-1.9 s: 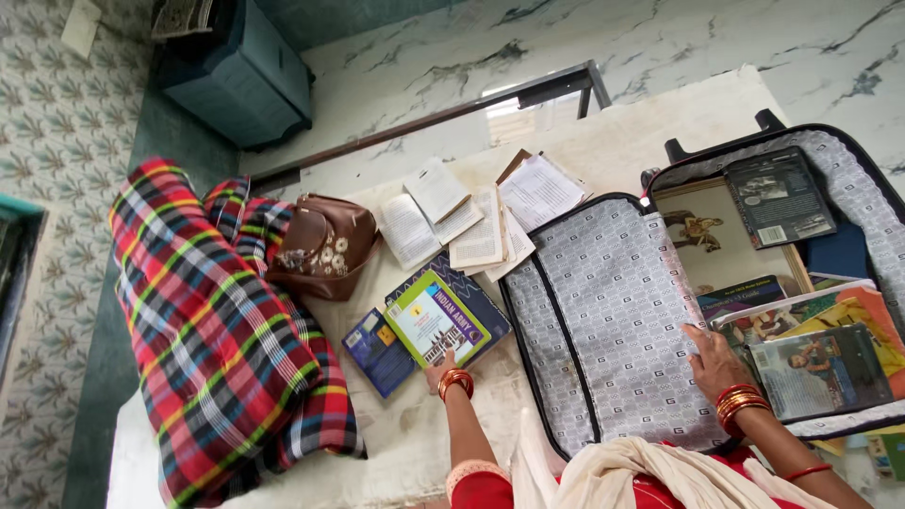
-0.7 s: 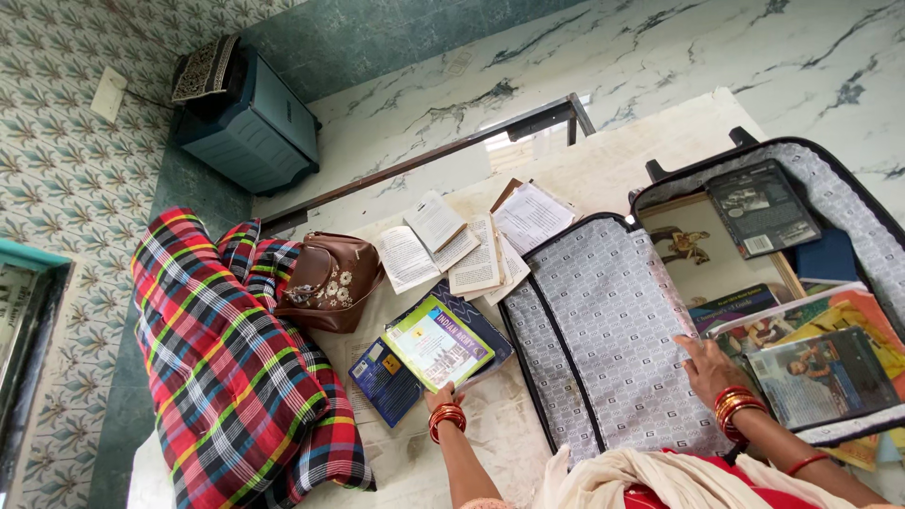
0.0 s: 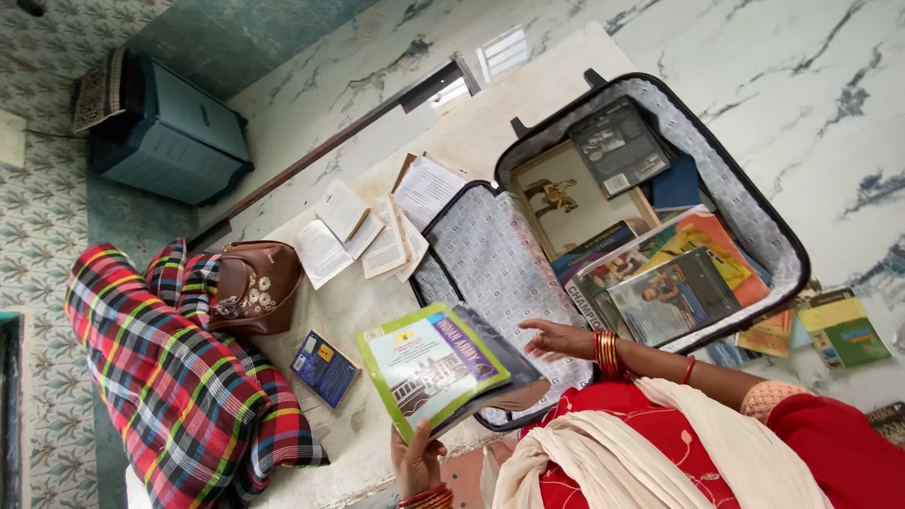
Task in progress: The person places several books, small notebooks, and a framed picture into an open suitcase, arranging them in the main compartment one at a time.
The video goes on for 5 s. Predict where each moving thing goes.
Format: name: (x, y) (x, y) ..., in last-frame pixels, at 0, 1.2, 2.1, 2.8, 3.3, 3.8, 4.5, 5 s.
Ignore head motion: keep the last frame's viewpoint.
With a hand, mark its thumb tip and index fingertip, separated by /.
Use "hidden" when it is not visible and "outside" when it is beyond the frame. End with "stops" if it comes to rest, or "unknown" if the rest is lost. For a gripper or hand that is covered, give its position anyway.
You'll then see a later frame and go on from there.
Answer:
green Indian Army book stacked with dark patterned notebook: (436, 368) (542, 336) (569, 213) (562, 213) (565, 213) (563, 198) stops
left hand: (424, 419)/(415, 404) (541, 378)/(526, 356) (567, 253)/(544, 248) (599, 290)/(555, 274) (589, 272)/(560, 262) (615, 333)/(606, 339) (589, 329)/(582, 337) (366, 350)/(362, 354)
right hand: (538, 341)/(523, 321) (618, 304)/(587, 270) (621, 213)/(632, 172) (635, 251)/(610, 198) (632, 245)/(609, 200) (650, 307)/(638, 283) (637, 333)/(634, 322) (527, 318)/(540, 274)

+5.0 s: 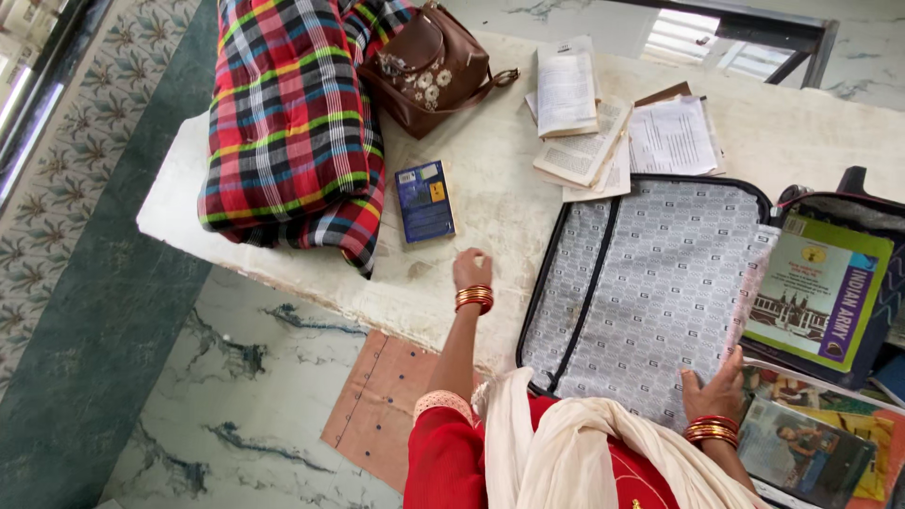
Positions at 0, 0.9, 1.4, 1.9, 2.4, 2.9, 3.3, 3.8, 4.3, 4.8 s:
blue paperback book: (424, 202) (416, 219) (447, 236) (617, 260) (820, 423) outside outside outside outside outside
left hand: (492, 254)/(484, 253) (443, 244)/(415, 227) (441, 254)/(439, 266) (550, 291)/(561, 288) (786, 476)/(791, 449) (781, 462)/(781, 438) (760, 452)/(749, 441) (753, 450)/(742, 440) (749, 454)/(734, 439) (661, 360)/(663, 355)
right hand: (683, 367)/(742, 344) (687, 351)/(740, 344) (690, 353)/(740, 344) (693, 368)/(744, 352) (813, 445)/(773, 427) outside outside (873, 338)/(882, 301) (836, 335)/(862, 306) (698, 331)/(723, 299)

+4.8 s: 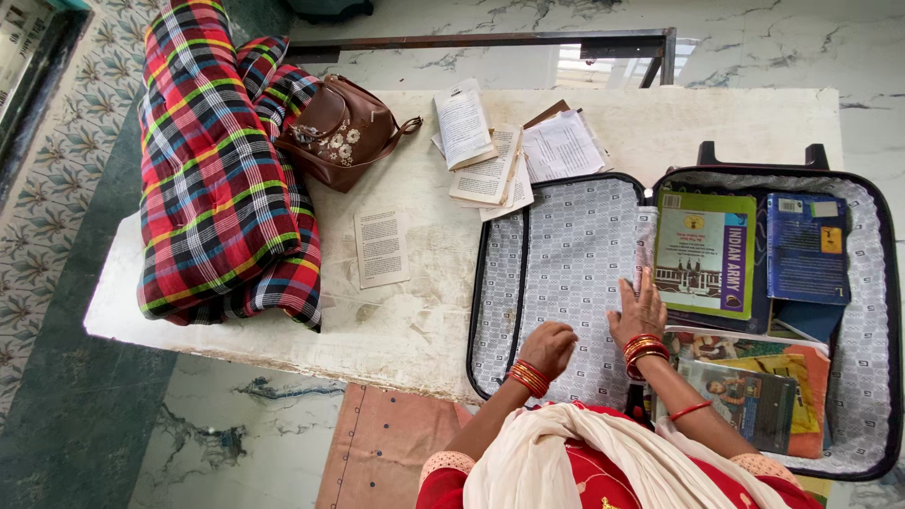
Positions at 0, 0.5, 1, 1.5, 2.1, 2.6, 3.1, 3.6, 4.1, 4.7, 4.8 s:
bundle of yellowed book pages: (489, 171) (489, 171) (489, 171) (468, 184) (452, 267) (492, 308) (653, 339) (719, 365) (716, 373) (705, 251) (691, 257)
small coverless white book: (464, 126) (464, 126) (464, 126) (458, 125) (435, 230) (445, 280) stops
left hand: (574, 345)/(575, 340) (499, 225)/(485, 207) (517, 166)/(478, 140) (492, 171)/(476, 152) (448, 272)/(457, 284) (482, 309)/(482, 282) (623, 347)/(620, 315) (684, 392)/(681, 372) (672, 374)/(667, 364) (669, 400)/(664, 352) (673, 400)/(667, 350)
right hand: (610, 312)/(624, 277) (596, 308)/(608, 275) (587, 305)/(601, 268) (584, 302)/(597, 267) (587, 305)/(599, 272) (589, 305)/(601, 270) (720, 356)/(683, 328) (745, 413)/(729, 372) (727, 390)/(730, 378) (729, 288)/(747, 262) (717, 295)/(740, 269)

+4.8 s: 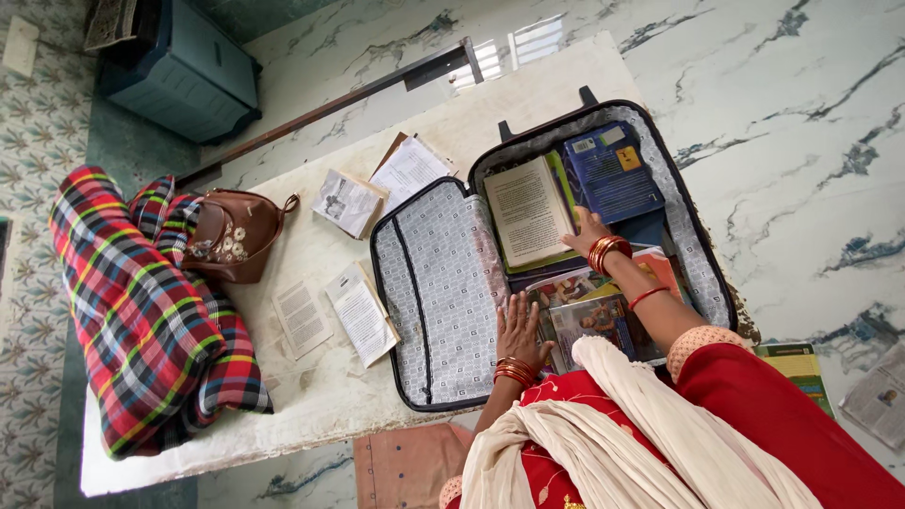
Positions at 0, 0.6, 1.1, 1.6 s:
left hand: (555, 343)/(534, 301) (546, 328)/(528, 294) (529, 333)/(500, 299) (402, 332)/(370, 318)
right hand: (562, 237)/(577, 206) (528, 327)/(520, 294) (532, 327)/(535, 285) (503, 318)/(503, 275)

